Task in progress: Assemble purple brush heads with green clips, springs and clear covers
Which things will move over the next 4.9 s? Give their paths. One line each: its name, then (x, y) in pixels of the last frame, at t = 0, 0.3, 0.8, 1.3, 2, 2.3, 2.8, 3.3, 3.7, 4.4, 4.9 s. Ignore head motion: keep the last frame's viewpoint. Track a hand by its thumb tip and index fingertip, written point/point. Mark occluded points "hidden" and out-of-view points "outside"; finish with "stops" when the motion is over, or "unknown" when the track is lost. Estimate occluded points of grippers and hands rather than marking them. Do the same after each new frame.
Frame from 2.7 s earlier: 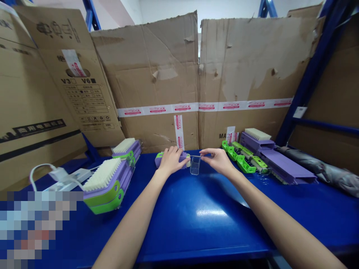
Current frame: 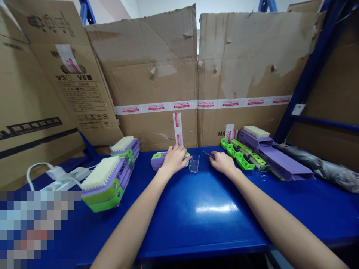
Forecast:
purple brush body with white bristles: (169, 161) (168, 161) (169, 161) (166, 161) (166, 161) (166, 161) (166, 161) (166, 161) (166, 161) (175, 159) (177, 156)
green end clip: (156, 156) (156, 157) (156, 156) (154, 158) (153, 158) (153, 158) (153, 158) (153, 158) (153, 158) (164, 153) (163, 152)
small cream-colored insert: (187, 160) (188, 159) (188, 157) (188, 156) (196, 156) (196, 157) (195, 156) stops
clear plastic cover: (194, 164) (194, 164) (194, 164) (194, 164) (194, 164) (196, 167) (195, 173) (194, 162) (194, 155) stops
left hand: (190, 157)/(185, 154) (191, 157)/(185, 154) (190, 159)/(189, 154) (188, 156)/(190, 150) (197, 154)/(198, 148) (199, 155)/(198, 152) (202, 161)/(194, 161) (206, 169)/(200, 160) (192, 157)/(186, 149) (195, 160)/(193, 151) (188, 157)/(185, 143)

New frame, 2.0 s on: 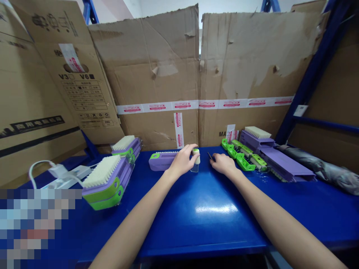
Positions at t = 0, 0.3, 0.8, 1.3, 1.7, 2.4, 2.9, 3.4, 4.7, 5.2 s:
purple brush body with white bristles: (167, 161) (167, 161) (167, 161) (167, 161) (167, 161) (176, 158) (177, 156) (176, 153) (177, 150) (186, 153)
green end clip: (154, 157) (154, 157) (154, 157) (154, 157) (154, 157) (165, 153) (164, 151) hidden hidden (179, 159)
small cream-colored insert: (196, 156) (196, 157) (195, 156) (195, 154) (194, 153) (197, 154) (195, 153) (195, 153) (198, 150) (202, 148)
clear plastic cover: (195, 167) (196, 167) (195, 173) (195, 162) (194, 155) (198, 155) (196, 155) (196, 155) (198, 152) (202, 150)
left hand: (197, 154)/(198, 148) (199, 155)/(199, 152) (202, 161)/(195, 160) (206, 169)/(200, 160) (192, 157)/(186, 149) (196, 160)/(193, 151) (189, 157)/(185, 143) (174, 149)/(169, 146) (177, 155)/(172, 143) (184, 159)/(179, 143)
right hand: (211, 160)/(213, 160) (211, 160)/(213, 160) (211, 160)/(213, 160) (211, 159)/(213, 159) (212, 158)/(213, 158) (211, 159)/(213, 159) (211, 159)/(213, 158) (211, 159)/(213, 159) (198, 163)/(197, 155) (201, 161)/(201, 153)

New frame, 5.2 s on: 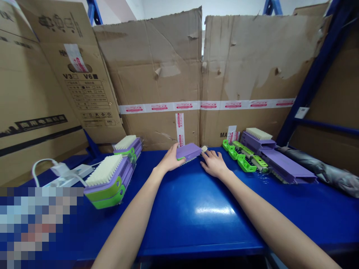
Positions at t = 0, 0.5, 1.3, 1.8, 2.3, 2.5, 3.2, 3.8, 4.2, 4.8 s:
purple brush body with white bristles: (188, 153) (190, 156) (193, 159) (195, 159) (195, 159) (195, 160) stops
green end clip: (181, 159) (182, 162) (183, 165) (186, 159) (186, 158) (185, 158) (186, 158) (184, 158) (182, 157) (171, 146)
left hand: (185, 159)/(180, 143) (184, 164)/(180, 143) (185, 167)/(185, 145) (188, 161)/(185, 147) (189, 160)/(187, 148) (187, 159)/(186, 147) (188, 159)/(186, 149) (186, 159)/(185, 151) (183, 156)/(185, 150) (169, 142)/(171, 142)
right hand: (202, 162)/(202, 153) (201, 162)/(209, 153) (196, 165)/(199, 147) (199, 161)/(204, 146) (199, 159)/(204, 146) (199, 159)/(204, 146) (199, 158)/(204, 146) (199, 157)/(206, 146) (201, 157)/(205, 148) (203, 154)/(207, 146)

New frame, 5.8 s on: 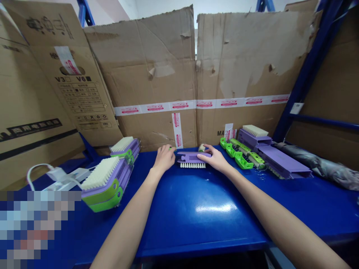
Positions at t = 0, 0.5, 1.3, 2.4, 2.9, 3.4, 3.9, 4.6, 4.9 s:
purple brush body with white bristles: (193, 159) (192, 158) (188, 161) (188, 158) (178, 152) (179, 151) (179, 148) stops
green end clip: (170, 147) (161, 154) stops
long metal coil spring: hidden hidden hidden hidden (208, 145) (210, 143) (205, 145) (195, 152) (194, 157)
small flat green plate: hidden hidden hidden hidden (200, 143) (201, 141) (196, 144) (185, 154) (185, 156)
left hand: (173, 154)/(177, 150) (190, 156)/(188, 151) (181, 152)/(180, 146) (179, 150)/(176, 147) (171, 148)/(164, 147) (177, 150)/(170, 150) (184, 152)/(176, 149) (190, 146)/(190, 148) (190, 147)/(190, 150)
right hand: (198, 155)/(202, 146) (194, 164)/(197, 146) (195, 162)/(194, 145) (200, 162)/(196, 151) (214, 144)/(211, 144) (216, 141)/(214, 143) (213, 143)/(211, 144) (204, 151)/(201, 150) (199, 156)/(195, 158)

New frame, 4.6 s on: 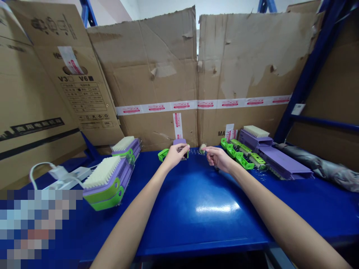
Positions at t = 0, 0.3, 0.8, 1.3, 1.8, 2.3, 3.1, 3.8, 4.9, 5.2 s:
small cream-colored insert: (203, 148) (203, 148) (203, 148) (203, 148) (203, 148) (203, 148) (203, 148) hidden (195, 161) (195, 162)
clear plastic cover: (202, 150) (202, 150) (202, 150) (202, 150) (202, 150) (202, 150) (202, 150) hidden (195, 161) (194, 163)
long metal coil spring: (196, 152) (194, 158) (195, 161) (192, 158) (197, 155) (197, 159) (223, 181) stops
small flat green plate: (186, 154) (186, 156) (189, 161) (185, 158) (173, 152) (168, 153) (167, 162) hidden (182, 173) (189, 151)
left hand: (191, 146)/(191, 148) (191, 147)/(191, 150) (195, 154)/(194, 154) (191, 149)/(188, 153) (176, 142)/(177, 145) (168, 153)/(166, 154) (164, 150)/(161, 153) (170, 163)/(168, 161) (186, 174)/(184, 172) (189, 155)/(189, 155)
right hand: (205, 151)/(202, 150) (200, 156)/(196, 158) (195, 163)/(192, 164) (194, 162)/(191, 158) (200, 161)/(198, 151) (201, 161)/(200, 153) (206, 154)/(207, 151) (202, 150)/(198, 141) (198, 161)/(194, 149) (201, 166)/(194, 152)

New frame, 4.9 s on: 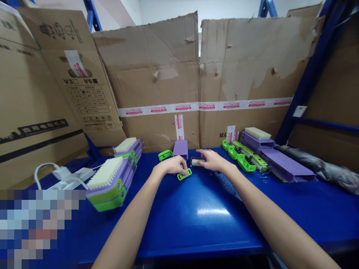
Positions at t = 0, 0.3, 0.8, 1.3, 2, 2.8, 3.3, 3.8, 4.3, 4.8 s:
purple brush body with white bristles: (181, 149) (181, 149) (181, 149) (182, 148) (194, 138) (206, 143) (209, 144) (286, 152) (281, 155) (280, 153)
small flat green plate: (184, 174) (191, 153) (193, 158) (194, 162) stops
left hand: (187, 176)/(186, 174) (191, 156)/(191, 157) (199, 166)/(197, 167) (186, 153)/(179, 149) (192, 149)/(185, 141) (210, 158)/(199, 148) (204, 165)/(198, 156) (198, 169)/(189, 162) stops
right hand: (200, 163)/(196, 150) (203, 168)/(196, 154) (200, 168)/(193, 153) (199, 169)/(193, 153) (207, 140)/(209, 135) (208, 140)/(206, 136) (206, 147)/(209, 134) (278, 152)/(288, 137) (277, 154)/(287, 144) (278, 151)/(287, 142)

